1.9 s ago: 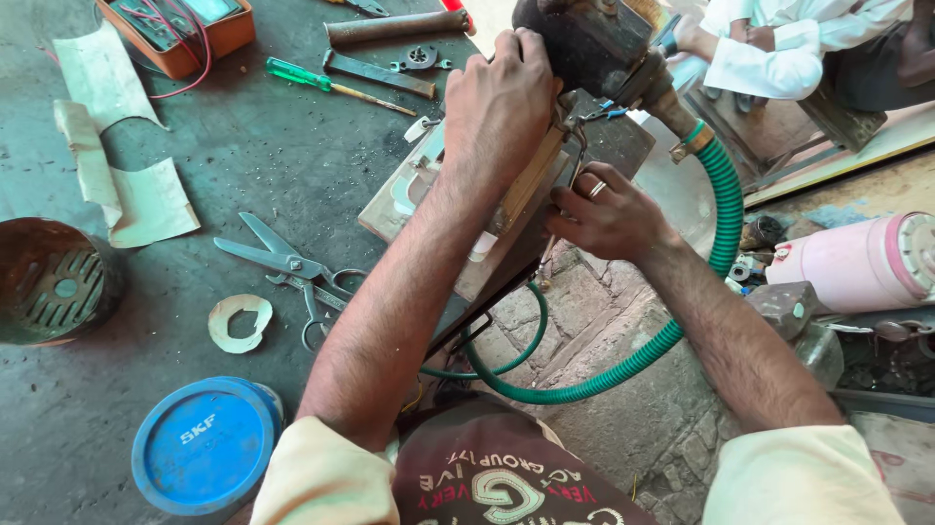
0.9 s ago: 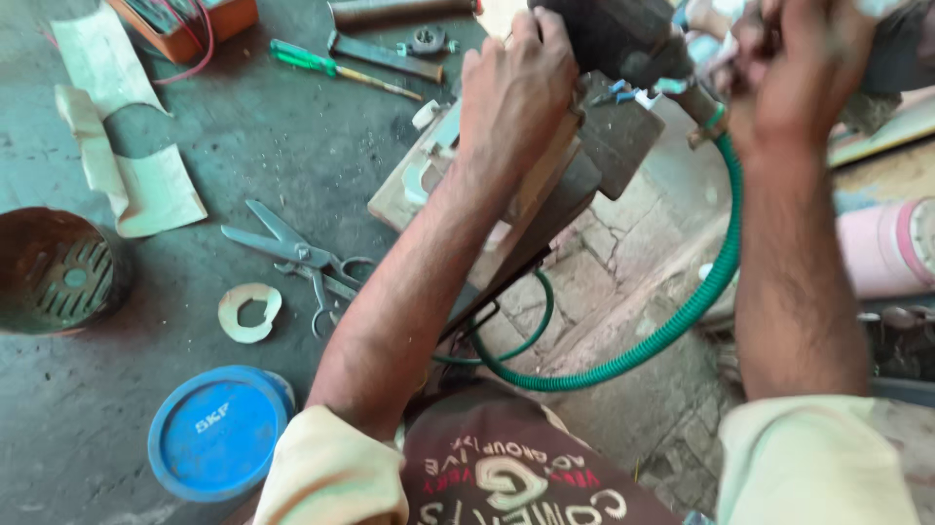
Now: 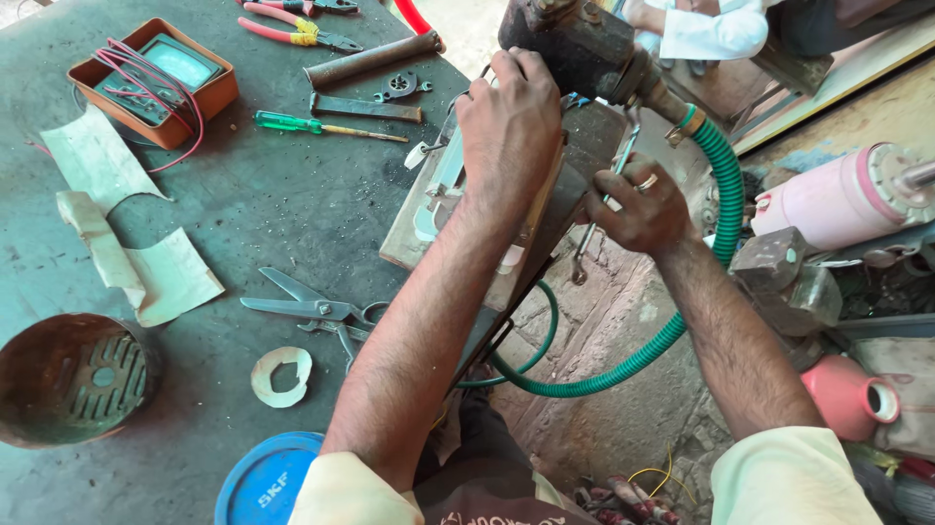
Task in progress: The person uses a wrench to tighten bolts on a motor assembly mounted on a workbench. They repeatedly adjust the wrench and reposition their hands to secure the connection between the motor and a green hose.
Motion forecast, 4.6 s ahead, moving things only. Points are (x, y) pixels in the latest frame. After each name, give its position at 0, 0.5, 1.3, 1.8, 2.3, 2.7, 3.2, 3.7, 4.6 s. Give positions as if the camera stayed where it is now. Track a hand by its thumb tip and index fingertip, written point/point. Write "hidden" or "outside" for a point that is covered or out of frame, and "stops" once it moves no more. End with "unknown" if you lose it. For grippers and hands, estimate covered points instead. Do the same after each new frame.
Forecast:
metal offset ring wrench: (606, 193) (595, 183) (751, 109) (828, 155) (702, 178) (710, 69) (701, 19) outside (600, 121)
left hand: (528, 86)/(507, 58) (529, 85)/(505, 54) (530, 83)/(505, 55) (518, 85)/(468, 57) (477, 87)/(419, 76) (664, 186)/(644, 168) (709, 188)/(707, 185) (710, 184)/(700, 182) (450, 0)/(397, 11)
right hand: (573, 211)/(594, 195) (561, 199)/(584, 191) (787, 68)/(763, 98) (868, 177)/(824, 164) (709, 177)/(688, 185) (691, 81)/(692, 67) (681, 34)/(689, 24) (705, 5)/(721, 10) (593, 125)/(579, 126)

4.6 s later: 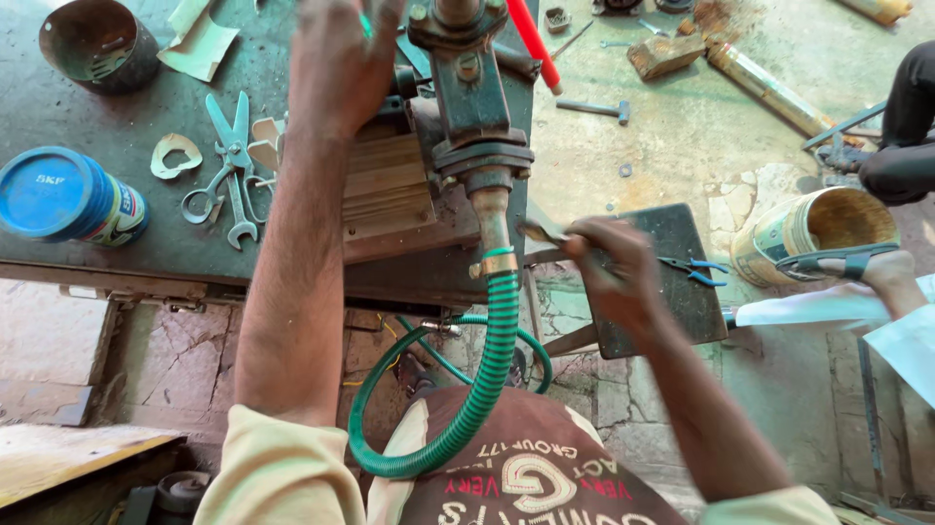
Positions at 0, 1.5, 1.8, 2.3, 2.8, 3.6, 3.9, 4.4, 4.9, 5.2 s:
metal offset ring wrench: (584, 251) (503, 243) (598, 222) (667, 109) (641, 163) (680, 174) (666, 168) (615, 218) (494, 256) (597, 249)
left hand: outside (419, 20)/(401, 39) (426, 15)/(404, 40) (426, 16)/(403, 43) (421, 30)/(406, 59) (423, 21)/(400, 52) (426, 23)/(401, 55) (425, 23)/(396, 53) (430, 35)/(401, 68) (431, 33)/(396, 58)
right hand: (565, 243)/(564, 236) (546, 207)/(509, 213) (585, 225)/(586, 223) (607, 134)/(621, 164) (590, 169)/(601, 167) (577, 183)/(628, 197) (608, 156)/(614, 199) (580, 180)/(593, 194) (550, 222)/(523, 220) (584, 237)/(582, 257)

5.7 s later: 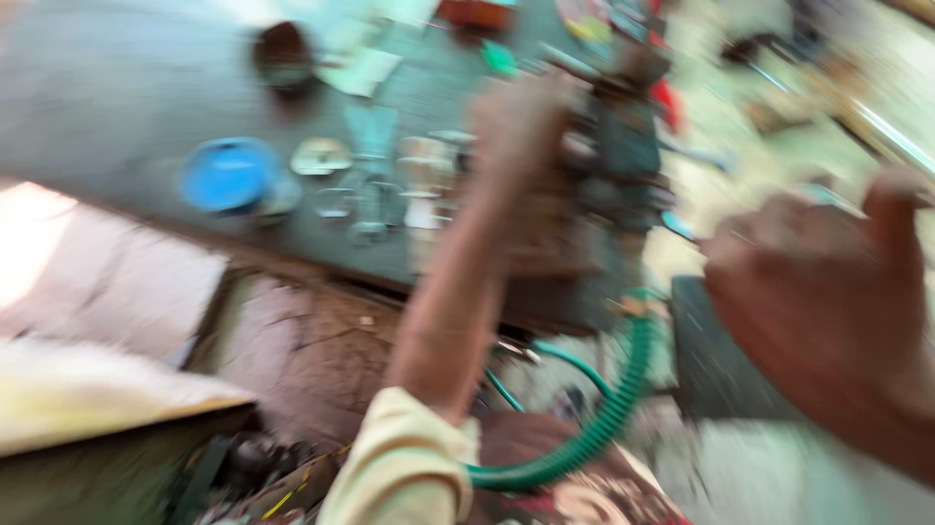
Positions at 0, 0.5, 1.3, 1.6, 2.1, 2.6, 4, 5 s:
metal offset ring wrench: (796, 219) (804, 220) (813, 222) (823, 240) (795, 214) (560, 280) (601, 284) (785, 252)
left hand: (556, 95)/(553, 95) (590, 91)/(586, 110) (587, 87)/(578, 111) (568, 94)/(548, 111) (571, 96)/(534, 117) (570, 95)/(536, 119) (572, 93)/(539, 121) (565, 96)/(530, 115)
right hand: (759, 254)/(773, 280) (754, 250)/(754, 266) (788, 237)/(798, 247) (726, 249)/(799, 268) (728, 226)/(738, 269) (617, 267)/(597, 268) (635, 264)/(617, 271) (708, 244)/(731, 260)

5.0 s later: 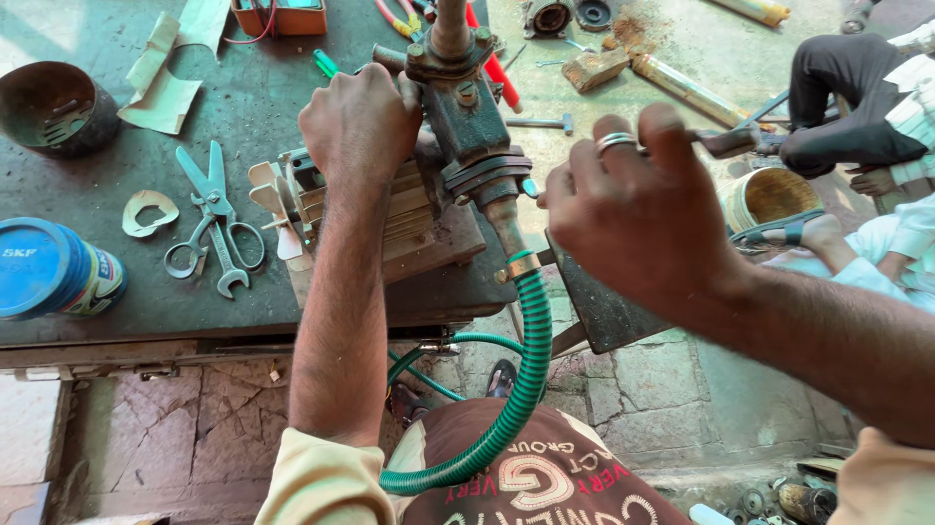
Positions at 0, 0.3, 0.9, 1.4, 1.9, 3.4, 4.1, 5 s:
metal offset ring wrench: (636, 163) (630, 129) (565, 240) (651, 132) (490, 248) (551, 261) (742, 358) (495, 232)
left hand: (405, 75)/(378, 104) (411, 74)/(379, 102) (404, 72)/(377, 98) (402, 73)/(377, 101) (406, 75)/(382, 106) (393, 88)/(363, 111) (389, 92)/(370, 103) (412, 149)/(405, 78)
right hand: (574, 177)/(597, 185) (596, 181)/(611, 195) (555, 228)/(549, 247) (567, 168)/(610, 171) (514, 231)/(503, 230) (556, 260)/(536, 282) (788, 364)/(751, 365) (515, 239)/(491, 256)

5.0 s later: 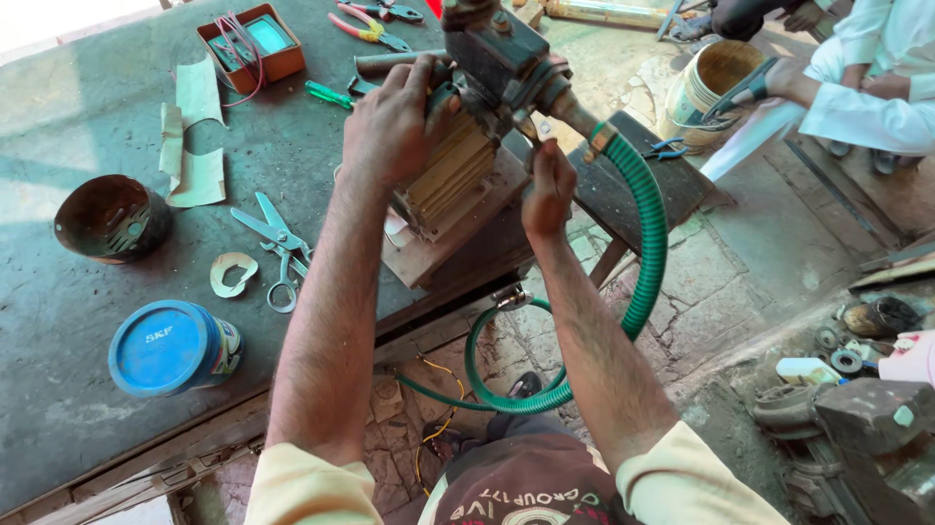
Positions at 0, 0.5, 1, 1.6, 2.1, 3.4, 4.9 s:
metal offset ring wrench: (539, 153) (546, 151) (529, 163) (568, 170) (537, 168) (520, 194) (525, 199)
right hand: (561, 147)/(541, 178) (562, 145)/(534, 168) (556, 142)/(521, 169) (592, 160)/(561, 193) (570, 150)/(527, 172) (565, 177)/(524, 220) (572, 177)/(525, 219)

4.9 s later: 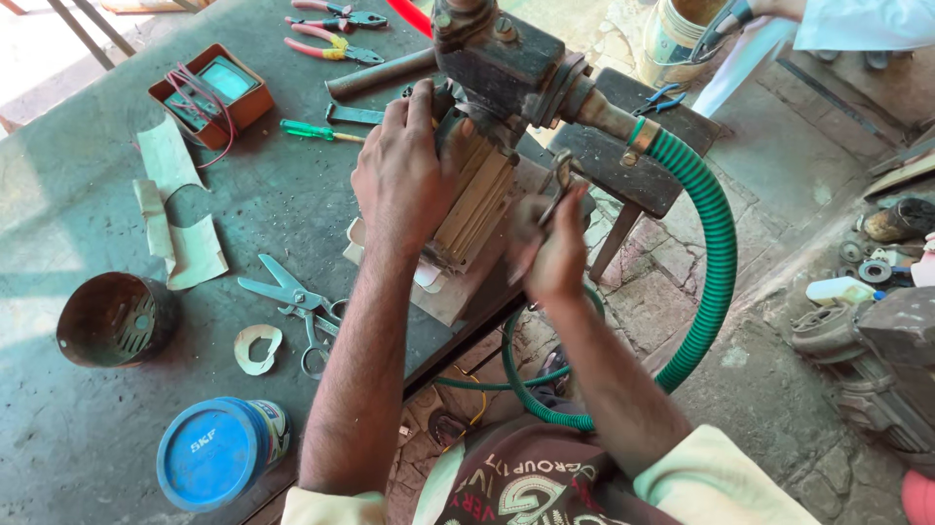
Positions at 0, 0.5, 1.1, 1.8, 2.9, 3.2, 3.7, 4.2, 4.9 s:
metal offset ring wrench: (542, 219) (575, 155) (553, 198) (542, 202) (572, 155) (525, 209) (871, 263) (667, 13) outside
left hand: (463, 128)/(420, 82) (467, 130)/(421, 83) (463, 120)/(418, 72) (464, 121)/(418, 77) (466, 123)/(422, 75) (463, 120)/(421, 74) (461, 119)/(414, 73) (439, 129)/(396, 93) (454, 143)/(400, 104)
right hand: (591, 187)/(546, 238) (590, 137)/(563, 148) (592, 154)/(557, 210) (586, 153)/(546, 210) (589, 147)/(565, 182) (577, 156)/(544, 223) (831, 244)/(817, 262) (628, 57)/(653, 40) (638, 49)/(655, 39)

